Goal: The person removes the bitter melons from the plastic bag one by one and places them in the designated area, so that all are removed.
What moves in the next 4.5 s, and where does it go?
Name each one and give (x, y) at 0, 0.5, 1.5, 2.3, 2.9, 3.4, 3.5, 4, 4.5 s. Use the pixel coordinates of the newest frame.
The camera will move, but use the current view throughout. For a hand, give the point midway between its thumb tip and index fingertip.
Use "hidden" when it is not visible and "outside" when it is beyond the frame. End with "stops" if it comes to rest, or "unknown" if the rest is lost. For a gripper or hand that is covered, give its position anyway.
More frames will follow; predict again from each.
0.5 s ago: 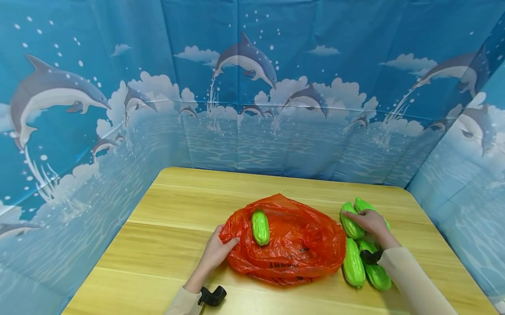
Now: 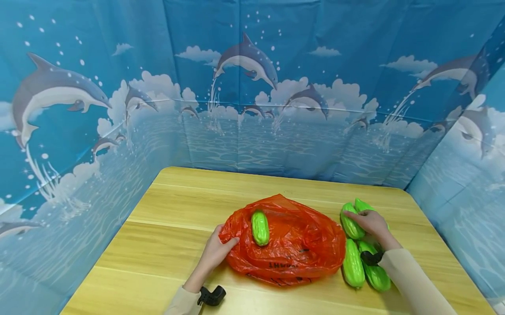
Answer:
green bitter melon: (352, 221) (353, 220) (355, 217) (355, 214) (356, 211) (356, 208) (356, 207) (356, 204) (356, 202)
right hand: (360, 219) (361, 217) (364, 212) (366, 209) (367, 205) (368, 201) (368, 201) (367, 198) (368, 195)

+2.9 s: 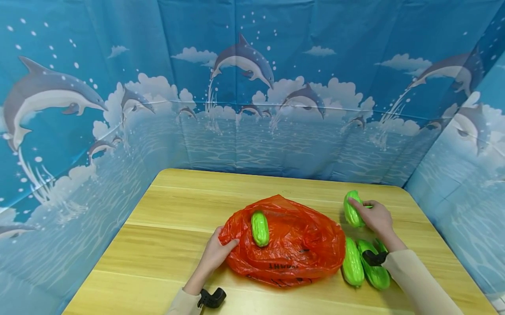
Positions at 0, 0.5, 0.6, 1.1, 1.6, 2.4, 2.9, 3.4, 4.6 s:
green bitter melon: (354, 209) (355, 207) (355, 205) (354, 203) (354, 201) (351, 198) (348, 196) (344, 194) (336, 193)
right hand: (365, 203) (366, 200) (366, 199) (366, 196) (366, 194) (363, 191) (359, 188) (355, 187) (347, 185)

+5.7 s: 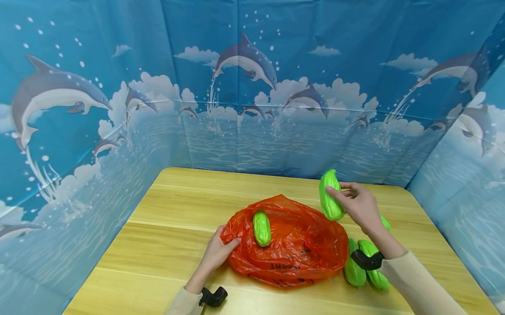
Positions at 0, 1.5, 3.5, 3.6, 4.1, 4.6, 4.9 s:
green bitter melon: (331, 196) (310, 202) (294, 210) (294, 210) (290, 214) (285, 222) (285, 228)
right hand: (342, 187) (319, 194) (300, 202) (299, 203) (295, 207) (291, 215) (289, 221)

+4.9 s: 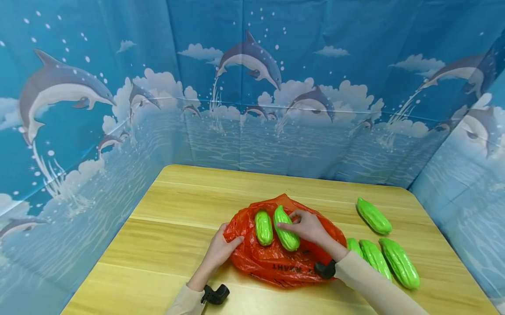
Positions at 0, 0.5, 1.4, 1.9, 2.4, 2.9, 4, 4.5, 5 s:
right hand: (290, 222) (290, 230) (293, 226) (295, 229) (300, 215) (335, 190) (376, 201) (381, 211) (379, 215)

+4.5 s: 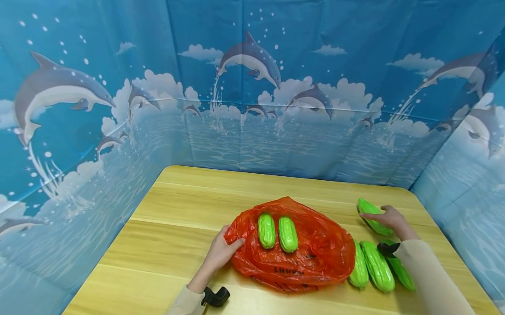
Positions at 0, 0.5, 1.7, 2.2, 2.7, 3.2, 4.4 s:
green bitter melon: (376, 217) (375, 217) (376, 219) (378, 220) (378, 220) (379, 215) (379, 207)

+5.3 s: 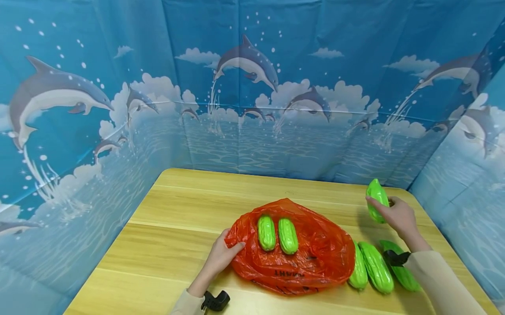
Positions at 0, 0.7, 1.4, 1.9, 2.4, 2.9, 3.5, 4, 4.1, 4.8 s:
green bitter melon: (378, 201) (368, 194) (358, 192) (349, 191) (342, 194) (333, 198) (322, 204) (315, 212) (314, 214) (308, 227)
right hand: (384, 202) (374, 193) (365, 189) (356, 189) (347, 189) (337, 195) (325, 202) (318, 209) (317, 211) (310, 220)

